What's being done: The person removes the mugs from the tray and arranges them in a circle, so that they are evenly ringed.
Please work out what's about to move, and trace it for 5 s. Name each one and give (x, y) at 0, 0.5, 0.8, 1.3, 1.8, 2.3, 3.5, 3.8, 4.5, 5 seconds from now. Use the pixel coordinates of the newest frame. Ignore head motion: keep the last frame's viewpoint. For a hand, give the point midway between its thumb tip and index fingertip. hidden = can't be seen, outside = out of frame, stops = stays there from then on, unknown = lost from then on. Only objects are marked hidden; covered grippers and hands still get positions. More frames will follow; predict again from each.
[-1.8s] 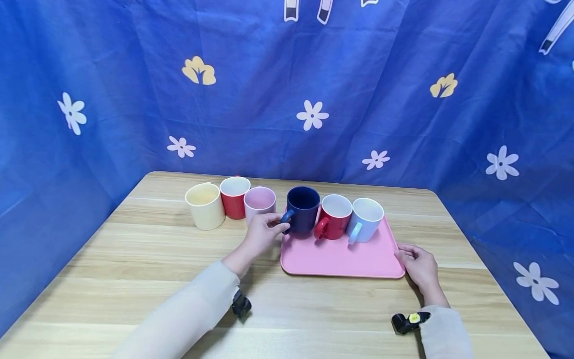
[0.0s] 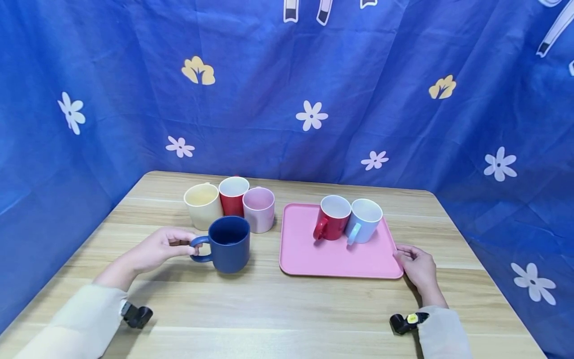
dark blue mug: (230, 244) (206, 244) (197, 239) (186, 236) stops
left hand: (181, 251) (159, 248) (147, 247) (137, 243) (135, 242) (138, 242) (157, 196) (177, 189) (227, 188) (262, 201)

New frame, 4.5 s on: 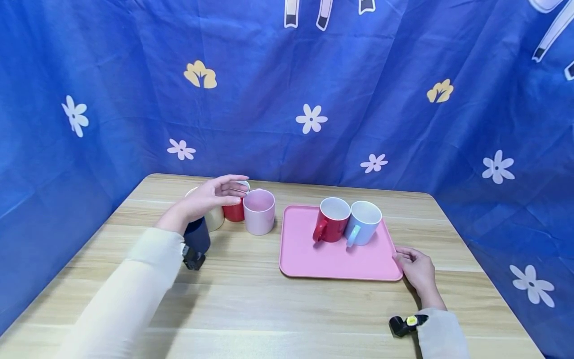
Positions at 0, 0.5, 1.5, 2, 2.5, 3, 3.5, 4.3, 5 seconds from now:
red mug with white interior: (334, 219) (334, 219) (334, 219) (333, 220) (333, 220) (328, 221) (317, 223) (289, 231) (250, 239)
left hand: (228, 189) (262, 202) (302, 234) (308, 234) (308, 234) (300, 235) (285, 236) (251, 246) (209, 256)

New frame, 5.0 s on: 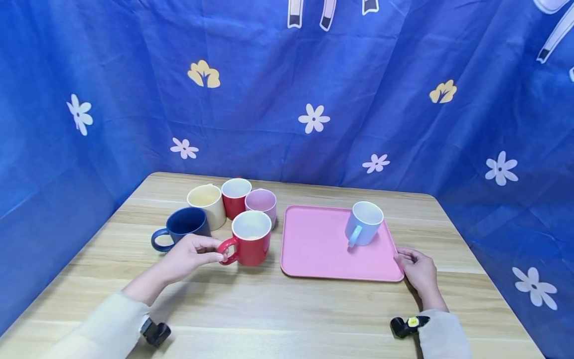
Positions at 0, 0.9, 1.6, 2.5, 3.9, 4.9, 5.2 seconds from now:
red mug with white interior: (252, 238) (218, 250) (210, 253) stops
left hand: (211, 255) (174, 268) (165, 273) (158, 273) (181, 201) (266, 185) (289, 193)

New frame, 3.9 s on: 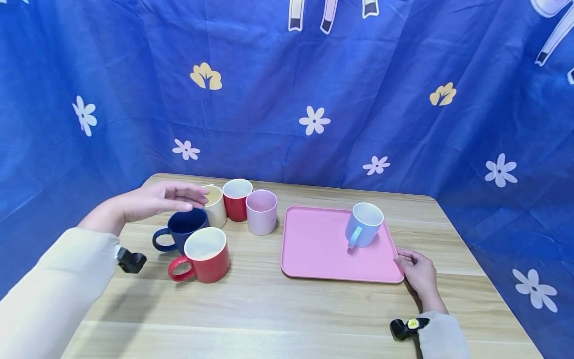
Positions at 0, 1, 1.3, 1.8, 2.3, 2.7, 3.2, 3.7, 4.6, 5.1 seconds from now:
light blue mug: (365, 224) (365, 224) (365, 224) (365, 224) (365, 224) (365, 224) (365, 224) (362, 226) (322, 225) (292, 234)
left hand: (183, 201) (266, 185) (289, 193) (316, 217) (330, 231) (341, 239) (342, 240) (339, 243) (299, 247) (268, 258)

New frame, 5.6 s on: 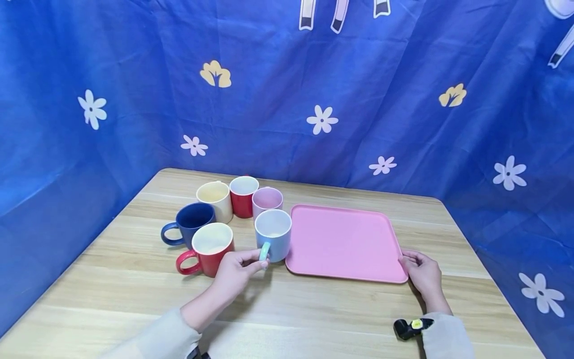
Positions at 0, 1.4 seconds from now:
light blue mug: (274, 235) (253, 234)
left hand: (254, 261) (242, 258)

